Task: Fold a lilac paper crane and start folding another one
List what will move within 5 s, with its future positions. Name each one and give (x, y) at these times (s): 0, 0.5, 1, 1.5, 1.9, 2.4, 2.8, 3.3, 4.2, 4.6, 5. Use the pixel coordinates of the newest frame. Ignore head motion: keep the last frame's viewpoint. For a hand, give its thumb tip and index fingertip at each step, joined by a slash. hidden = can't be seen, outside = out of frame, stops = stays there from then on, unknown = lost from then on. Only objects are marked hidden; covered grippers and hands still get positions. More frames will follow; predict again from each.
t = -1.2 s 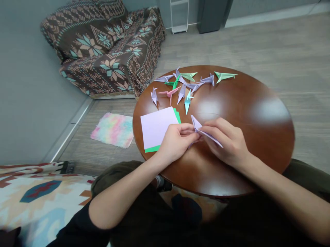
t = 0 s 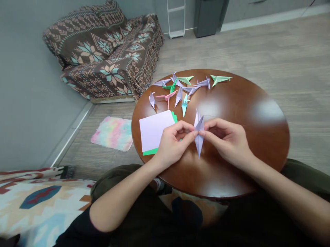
lilac paper crane: (199, 133) (200, 135) (200, 126) (199, 131) (196, 133) (197, 130) (198, 133) (197, 141) (197, 131) (195, 132) (194, 132)
left hand: (204, 132)/(195, 134) (208, 136)/(191, 133) (200, 131)/(192, 120) (195, 133)/(198, 124) (203, 133)/(197, 131) (201, 129)/(194, 131) (200, 129)/(195, 133) (198, 142)/(193, 139) (201, 142)/(190, 135) (200, 142)/(190, 136) (201, 142)/(188, 133)
right hand: (199, 133)/(202, 134) (199, 135)/(207, 131) (194, 139)/(202, 132) (201, 134)/(198, 136) (200, 133)/(202, 134) (198, 128)/(202, 131) (199, 130)/(203, 131) (196, 144)/(205, 136) (200, 141)/(206, 137) (198, 140)/(197, 146) (196, 138)/(197, 146)

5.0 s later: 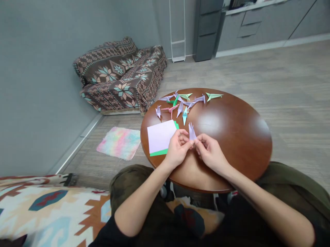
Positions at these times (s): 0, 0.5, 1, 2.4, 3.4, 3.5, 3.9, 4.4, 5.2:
lilac paper crane: (192, 134) (195, 133) (196, 134) (200, 139) (194, 142) (195, 144) (192, 141) (194, 146) (193, 143)
left hand: (197, 141)/(187, 136) (198, 138)/(193, 149) (197, 138)/(193, 151) (190, 138)/(192, 139) (200, 144)/(196, 142) (201, 147)/(198, 145) (198, 144)/(197, 143) (199, 149)/(196, 149) (199, 148)/(194, 151)
right hand: (193, 139)/(195, 147) (194, 138)/(198, 148) (195, 140)/(199, 151) (199, 139)/(202, 144) (197, 135)/(194, 138) (197, 136)/(192, 139) (199, 140)/(194, 142) (203, 134)/(202, 139) (201, 143)/(199, 145)

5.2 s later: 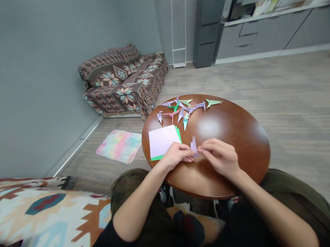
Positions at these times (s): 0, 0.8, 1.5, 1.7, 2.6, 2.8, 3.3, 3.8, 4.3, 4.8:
lilac paper crane: (194, 148) (198, 154) (198, 156) (197, 155) (195, 149) (195, 149) (192, 152) (193, 156) stops
left hand: (199, 154)/(194, 156) (205, 157)/(197, 157) (206, 159)/(196, 159) (203, 154)/(198, 157) (196, 146)/(192, 147) (195, 147)/(192, 147) (199, 146)/(195, 151) (201, 148)/(197, 154) (203, 150)/(198, 154) (202, 148)/(198, 148)
right hand: (202, 149)/(199, 151) (196, 148)/(202, 151) (199, 141)/(203, 144) (207, 133)/(207, 139) (196, 147)/(198, 152) (197, 147)/(199, 152) (200, 143)/(198, 143) (198, 149)/(203, 144) (201, 151)/(202, 151) (201, 147)/(201, 149)

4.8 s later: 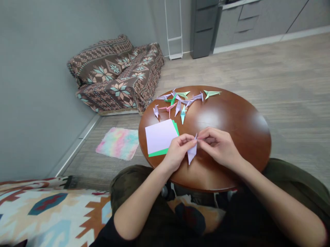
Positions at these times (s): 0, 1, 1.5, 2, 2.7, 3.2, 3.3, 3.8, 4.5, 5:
lilac paper crane: (192, 150) (189, 153) (191, 154) (189, 154) (191, 155) (189, 154) (184, 149) stops
left hand: (200, 142)/(196, 142) (200, 144)/(196, 144) (200, 143)/(197, 144) (197, 141)/(193, 144) (201, 148)/(195, 145) (196, 145)/(194, 145) (192, 143)/(192, 145) (191, 147)/(192, 148) (190, 148)/(192, 151) (192, 150)/(191, 152)
right hand: (199, 141)/(200, 143) (197, 141)/(197, 142) (196, 142)/(198, 143) (203, 137)/(203, 143) (197, 145)/(199, 146) (198, 137)/(201, 144) (202, 135)/(202, 138) (200, 146)/(198, 147) (198, 148)/(197, 150) (198, 144)/(202, 144)

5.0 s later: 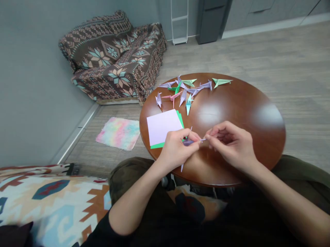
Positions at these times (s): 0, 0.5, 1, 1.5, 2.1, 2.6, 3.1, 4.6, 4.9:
lilac paper crane: (188, 143) (188, 145) (188, 145) (197, 146) (200, 145) (198, 138) (196, 131) (194, 132) (194, 133)
lilac paper crane: (193, 91) (193, 91) (193, 91) (193, 91) (193, 91) (193, 91) (193, 91) (205, 132) (203, 133)
left hand: (199, 143)/(198, 146) (202, 144)/(197, 146) (202, 137)/(193, 134) (204, 137)/(197, 134) (204, 135)/(199, 137) (203, 134)/(196, 138) (201, 128)/(199, 133) (197, 128)/(195, 130) (195, 128)/(193, 130)
right hand: (207, 137)/(211, 137) (202, 143)/(205, 147) (207, 129)/(208, 135) (204, 132)/(205, 136) (198, 140)/(204, 143) (198, 139)/(203, 141) (204, 127)/(201, 136) (206, 129)/(204, 132) (202, 131)/(202, 134)

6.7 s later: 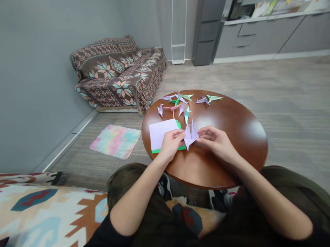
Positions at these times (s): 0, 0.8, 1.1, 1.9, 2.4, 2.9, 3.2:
left hand: (190, 133)/(188, 133) (193, 140)/(194, 133) (195, 138)/(194, 138) (191, 137)/(192, 141) (196, 140)/(187, 137) (197, 140)/(192, 137) (196, 144)/(192, 139)

